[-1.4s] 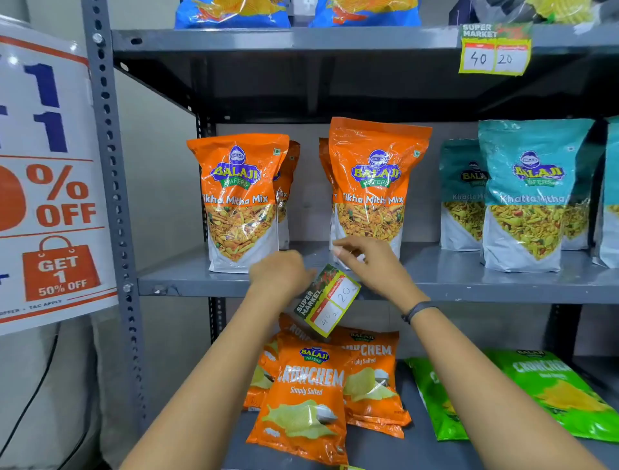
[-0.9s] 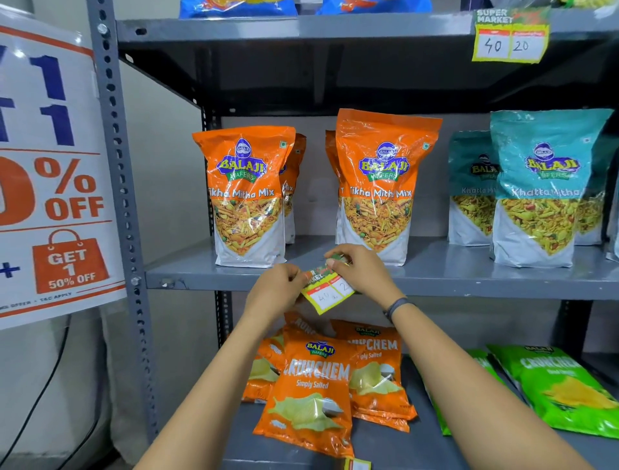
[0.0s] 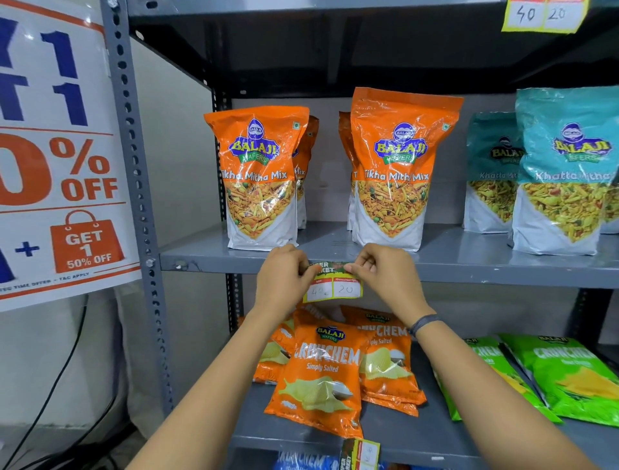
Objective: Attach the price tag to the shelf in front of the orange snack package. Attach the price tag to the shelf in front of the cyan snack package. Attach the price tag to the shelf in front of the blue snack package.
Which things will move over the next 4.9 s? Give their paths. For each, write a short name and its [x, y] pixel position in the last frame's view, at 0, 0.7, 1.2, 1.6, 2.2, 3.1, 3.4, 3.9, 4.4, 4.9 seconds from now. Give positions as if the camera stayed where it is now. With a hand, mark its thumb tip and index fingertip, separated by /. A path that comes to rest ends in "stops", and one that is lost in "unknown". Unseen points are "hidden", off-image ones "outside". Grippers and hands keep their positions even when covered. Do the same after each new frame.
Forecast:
yellow and white price tag: [332, 283] [315, 287] stops
left hand: [319, 263]/[304, 274] [420, 269]/[415, 261] outside outside outside outside outside/[605, 383] [598, 466]/[570, 451] outside outside
right hand: [344, 265]/[357, 269] [462, 266]/[467, 266] outside outside outside outside outside outside outside outside

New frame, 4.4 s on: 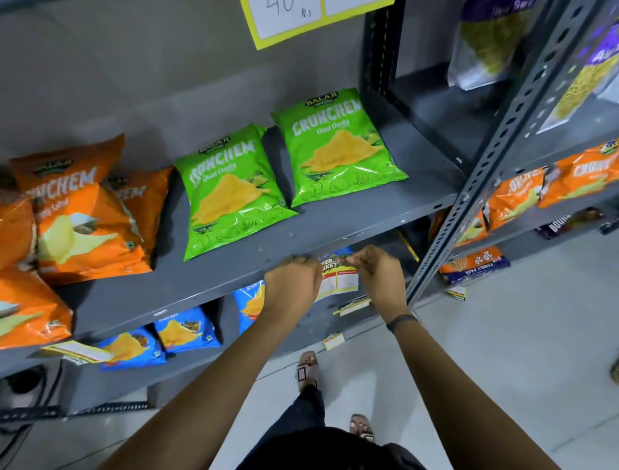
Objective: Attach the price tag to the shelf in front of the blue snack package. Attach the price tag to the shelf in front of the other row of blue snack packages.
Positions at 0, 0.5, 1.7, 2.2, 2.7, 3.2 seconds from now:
yellow and white price tag: [336, 277] [333, 268] [327, 260] stops
yellow and white price tag: [75, 352] [75, 352] [75, 352] [57, 368] [26, 391] [40, 380]
left hand: [316, 262]/[309, 269] [299, 270]/[296, 277] [118, 368]/[120, 380] [85, 366]/[83, 373] [24, 381]/[9, 398] [39, 369]/[21, 390]
right hand: [349, 258]/[354, 266] [349, 250]/[358, 251] [174, 314]/[189, 324] [32, 355]/[49, 339] [50, 368]/[65, 363] [88, 377]/[81, 374]

